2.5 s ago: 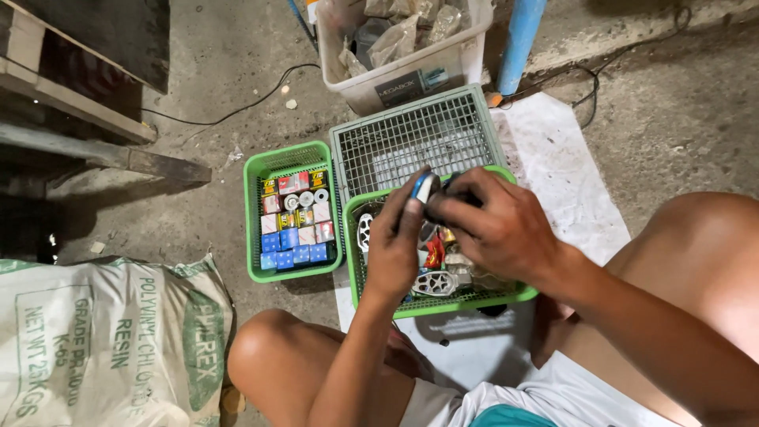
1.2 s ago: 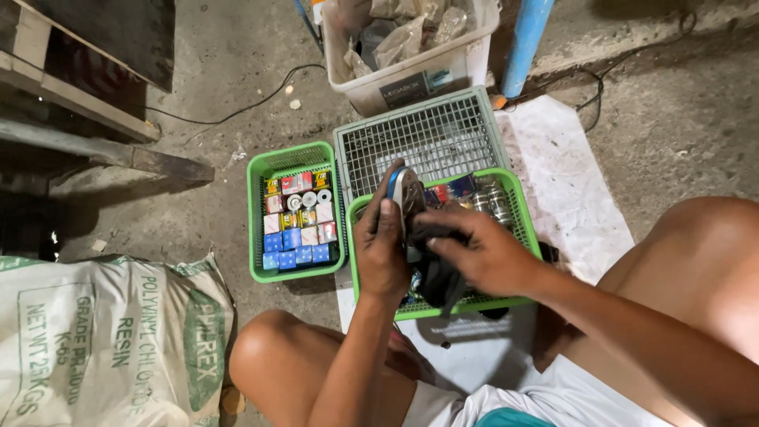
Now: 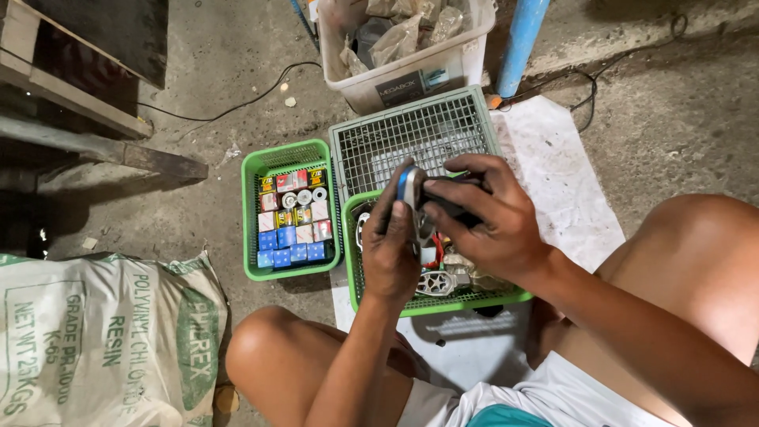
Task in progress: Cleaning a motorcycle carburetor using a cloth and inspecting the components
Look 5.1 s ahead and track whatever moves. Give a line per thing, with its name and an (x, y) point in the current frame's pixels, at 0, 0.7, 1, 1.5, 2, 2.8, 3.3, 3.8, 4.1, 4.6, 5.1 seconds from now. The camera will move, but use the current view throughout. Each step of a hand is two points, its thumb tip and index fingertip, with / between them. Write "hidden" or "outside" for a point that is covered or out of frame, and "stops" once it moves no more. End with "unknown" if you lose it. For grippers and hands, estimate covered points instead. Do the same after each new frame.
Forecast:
blue and silver metal foot peg: (412, 199) (420, 199) (415, 199) (426, 201) (429, 198) (419, 206) (424, 197) (424, 200) (425, 198) (423, 207) (412, 213)
black cloth: (458, 204) (455, 211) (451, 211) (466, 231) (454, 215) (469, 208) (458, 217) (459, 236) (459, 218) (497, 257) (447, 208)
left hand: (402, 205)/(405, 162) (416, 212)/(413, 165) (411, 210)/(409, 164) (419, 212)/(418, 164) (428, 214)/(427, 172) (399, 205)/(407, 169) (418, 213)/(420, 171) (418, 211)/(416, 168) (417, 213)/(419, 168) (407, 216)/(421, 170) (384, 208)/(414, 179)
right hand: (429, 201)/(430, 184) (439, 209)/(437, 200) (442, 212)/(429, 182) (442, 213)/(443, 186) (451, 214)/(449, 198) (444, 219)/(441, 193) (439, 232)/(445, 202) (440, 217)/(437, 199) (439, 217)/(437, 200) (468, 191)/(454, 187) (445, 220)/(425, 198)

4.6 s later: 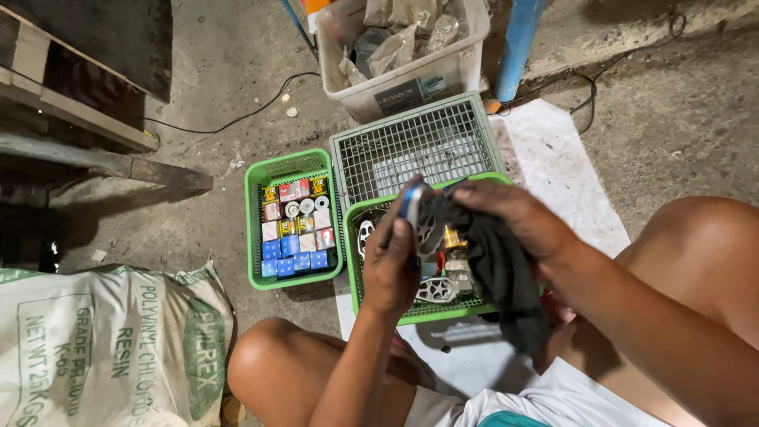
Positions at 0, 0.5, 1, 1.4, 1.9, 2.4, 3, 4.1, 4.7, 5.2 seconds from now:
blue and silver metal foot peg: (419, 213) (410, 219) (390, 205) (383, 204) (400, 209) (405, 211) (419, 215) (418, 209) (420, 211) (426, 221)
black cloth: (496, 261) (443, 214) (434, 279) (436, 246) (430, 249) (431, 254) (440, 251) (436, 250) (439, 250) (467, 206)
left hand: (403, 223)/(416, 176) (381, 215)/(410, 186) (380, 218)/(375, 163) (354, 202)/(362, 160) (378, 206)/(385, 170) (385, 213)/(396, 176) (403, 215)/(415, 182) (409, 217)/(421, 195) (415, 220)/(424, 195) (421, 219)/(420, 189)
right hand: (464, 196)/(451, 192) (442, 226)/(421, 204) (430, 252)/(412, 230) (432, 252)/(417, 221) (402, 250)/(414, 233) (414, 237)/(422, 236) (437, 202)/(429, 223) (436, 206)/(433, 235) (444, 194)/(442, 231) (474, 150)/(461, 172)

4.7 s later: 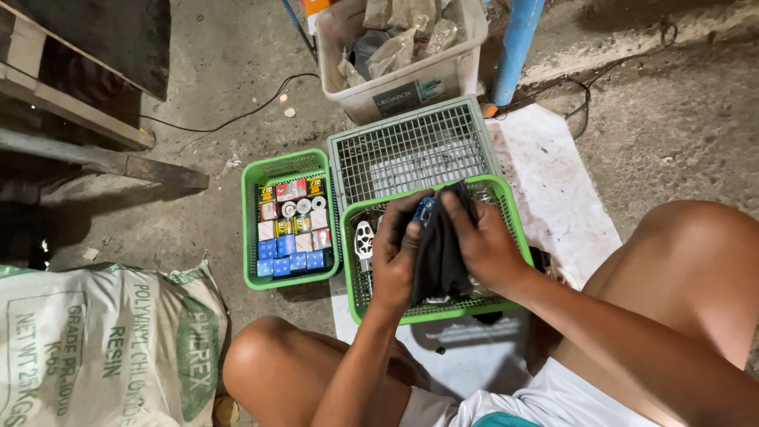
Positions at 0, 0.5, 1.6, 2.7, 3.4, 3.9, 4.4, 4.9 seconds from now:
blue and silver metal foot peg: (423, 212) (429, 222) (416, 231) (385, 208) (401, 220) (397, 222) (392, 222) (381, 232)
black cloth: (441, 251) (470, 209) (444, 206) (430, 218) (427, 232) (425, 241) stops
left hand: (419, 222)/(428, 197) (425, 221)/(424, 191) (449, 240)/(428, 205) (346, 203)/(374, 182) (380, 205)/(422, 200) (382, 211)/(428, 205) (371, 205)/(415, 194) (344, 207)/(377, 201)
right hand: (448, 196)/(445, 233) (478, 154)/(464, 175) (448, 209)/(441, 188) (446, 228)/(435, 209) (431, 244)/(420, 221) (423, 249)/(408, 223) (420, 263)/(408, 233) (417, 259)/(404, 241)

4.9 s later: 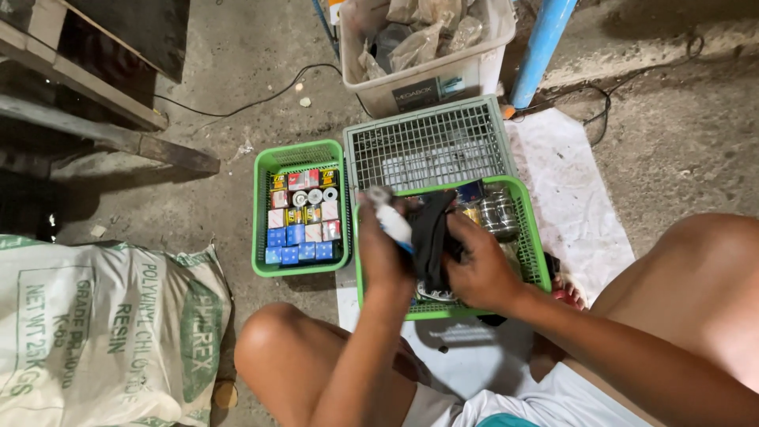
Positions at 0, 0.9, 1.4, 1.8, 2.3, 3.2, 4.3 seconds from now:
blue and silver metal foot peg: (393, 222) (383, 214) (398, 216) (396, 212) (388, 212) (397, 218) (419, 226)
black cloth: (433, 235) (423, 234) (431, 222) (417, 223) (417, 240) (426, 227) (448, 244)
left hand: (356, 196)/(389, 191) (344, 188)/(381, 178) (359, 182)/(399, 173) (367, 184)/(407, 175) (342, 191)/(386, 177) (358, 188)/(400, 182) (386, 190)/(430, 198)
right hand: (428, 251)/(417, 232) (425, 277)/(422, 271) (433, 240)/(439, 237) (424, 253)/(424, 231) (418, 277)/(418, 245) (427, 258)/(424, 232) (440, 225)/(429, 226)

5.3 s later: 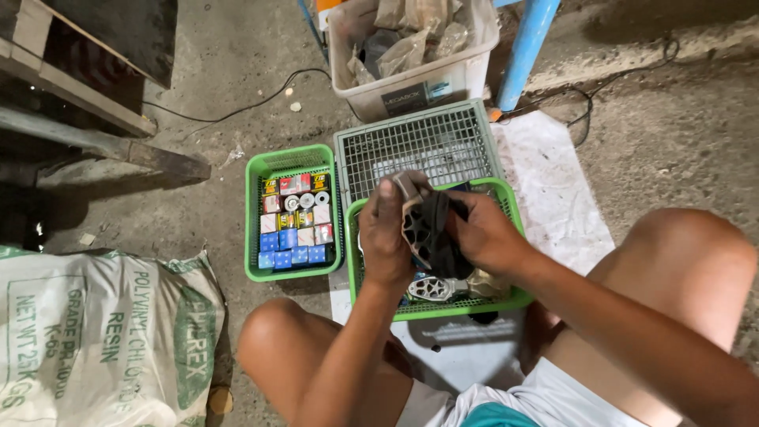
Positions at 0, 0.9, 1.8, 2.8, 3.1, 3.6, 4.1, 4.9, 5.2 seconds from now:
blue and silver metal foot peg: (414, 221) (436, 125) (449, 159) (453, 171) (445, 180) (449, 179) (450, 169) (454, 180) (450, 189)
black cloth: (442, 235) (476, 150) (487, 166) (492, 192) (479, 191) (479, 191) (491, 179) (498, 187) (498, 180)
left hand: (380, 180)/(422, 190) (431, 121)/(441, 91) (443, 141)/(458, 118) (442, 205)/(442, 146) (440, 215)/(445, 154) (439, 203)/(446, 149) (442, 206)/(438, 147) (427, 207)/(445, 144) (423, 211)/(441, 156)
right hand: (428, 216)/(419, 220) (470, 130)/(454, 124) (485, 143)/(466, 152) (489, 179)/(458, 169) (471, 193)/(465, 175) (466, 192)/(461, 175) (472, 196)/(461, 164) (498, 173)/(478, 172) (490, 179)/(473, 163)

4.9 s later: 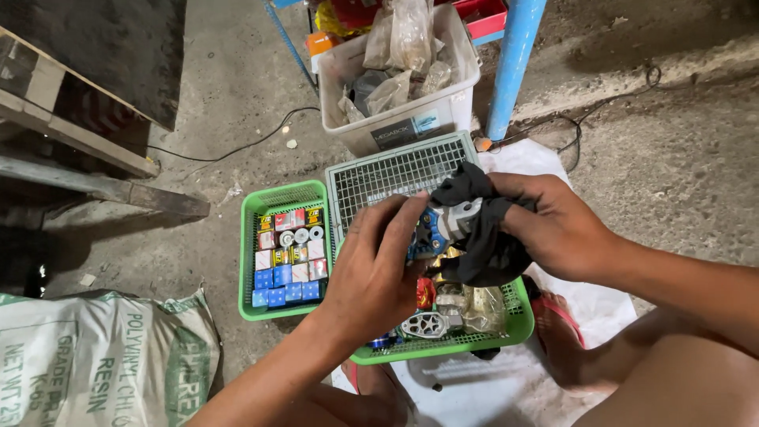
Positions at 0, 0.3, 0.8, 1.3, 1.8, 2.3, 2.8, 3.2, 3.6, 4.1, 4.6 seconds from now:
blue and silver metal foot peg: (441, 225) (437, 235) (433, 250) (416, 253) (404, 245) (397, 235) (405, 223) (433, 247) (442, 250) (440, 253) (432, 254)
black cloth: (486, 231) (485, 226) (477, 230) (457, 215) (448, 241) (454, 244) (454, 243) (473, 254) (463, 239) (467, 254) (468, 252)
left hand: (416, 251)/(429, 194) (412, 254)/(426, 205) (452, 286)/(427, 248) (429, 268)/(421, 219) (423, 261)/(408, 231) (416, 253)/(408, 229) (413, 254)/(400, 226) (432, 283)/(431, 235) (432, 282)/(433, 248) (422, 288)/(426, 254) (440, 292)/(431, 248)
right hand: (486, 217)/(466, 216) (477, 225)/(459, 209) (470, 236)/(444, 220) (491, 258)/(445, 217) (493, 285)/(422, 219) (484, 287)/(417, 213) (466, 257)/(436, 221) (473, 257)/(446, 227) (464, 250)/(454, 232) (462, 268)/(459, 246) (463, 265)/(454, 240)

